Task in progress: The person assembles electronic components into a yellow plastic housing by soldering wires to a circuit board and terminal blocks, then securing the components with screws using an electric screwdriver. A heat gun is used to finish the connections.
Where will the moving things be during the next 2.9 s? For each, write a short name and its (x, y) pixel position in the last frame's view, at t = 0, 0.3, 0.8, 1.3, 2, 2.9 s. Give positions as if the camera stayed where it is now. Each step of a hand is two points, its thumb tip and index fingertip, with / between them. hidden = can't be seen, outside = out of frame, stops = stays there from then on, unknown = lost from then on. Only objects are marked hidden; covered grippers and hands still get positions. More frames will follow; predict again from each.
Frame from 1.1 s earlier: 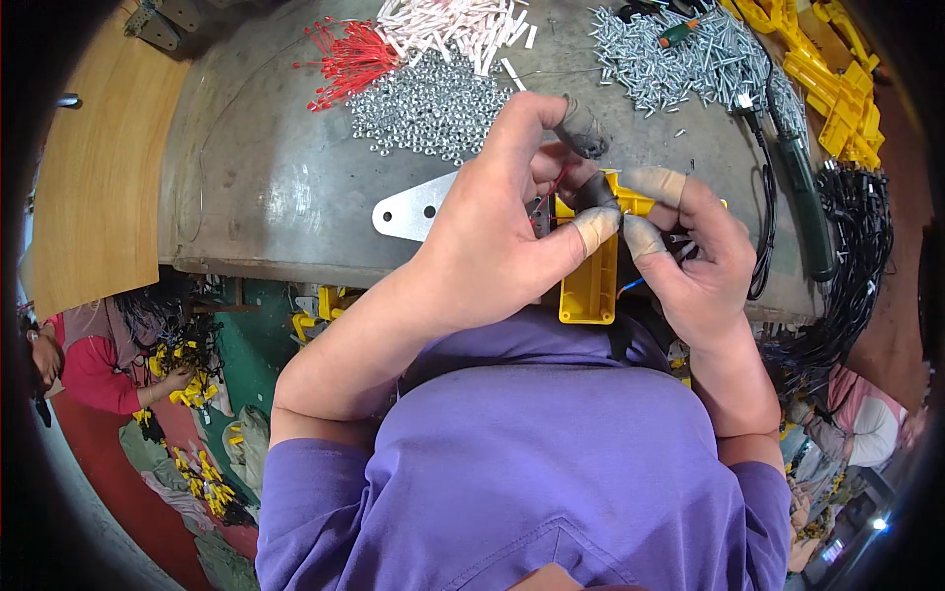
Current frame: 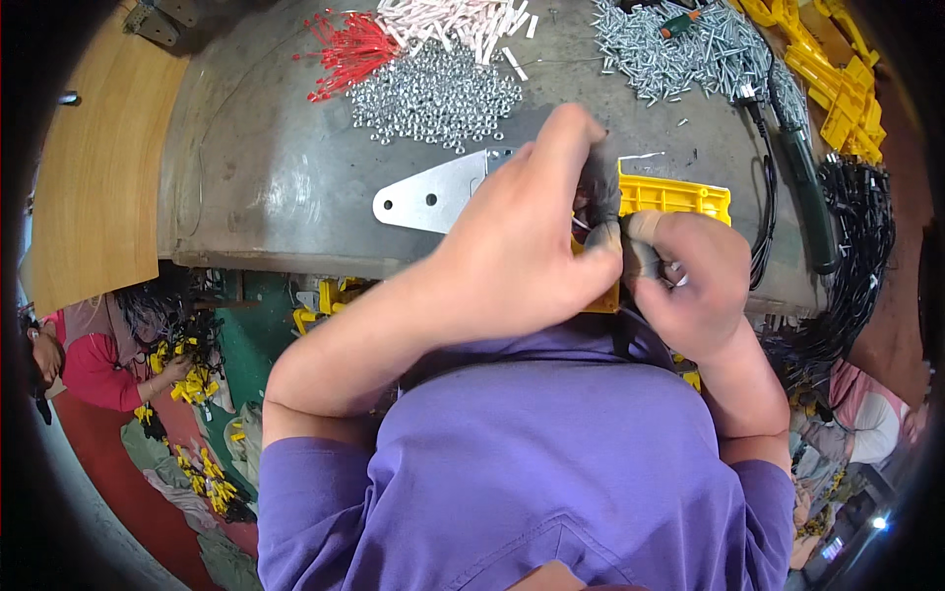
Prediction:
thin red wire with white sleeve: (582, 225) (583, 221) (585, 215) (614, 200) (604, 177) (607, 182)
black cord with blue and brown leads: hidden hidden (633, 283) (657, 255) (648, 274) (669, 253)
left hand: (596, 226)/(597, 162) (596, 224)/(637, 184) (602, 230)/(623, 157) (607, 159)/(598, 67) (628, 196)/(635, 98) (626, 189)/(615, 108)
right hand: (635, 252)/(635, 224) (642, 231)/(642, 222) (646, 239)/(647, 225) (660, 219)/(658, 205) (672, 200)/(673, 175) (656, 206)/(657, 183)

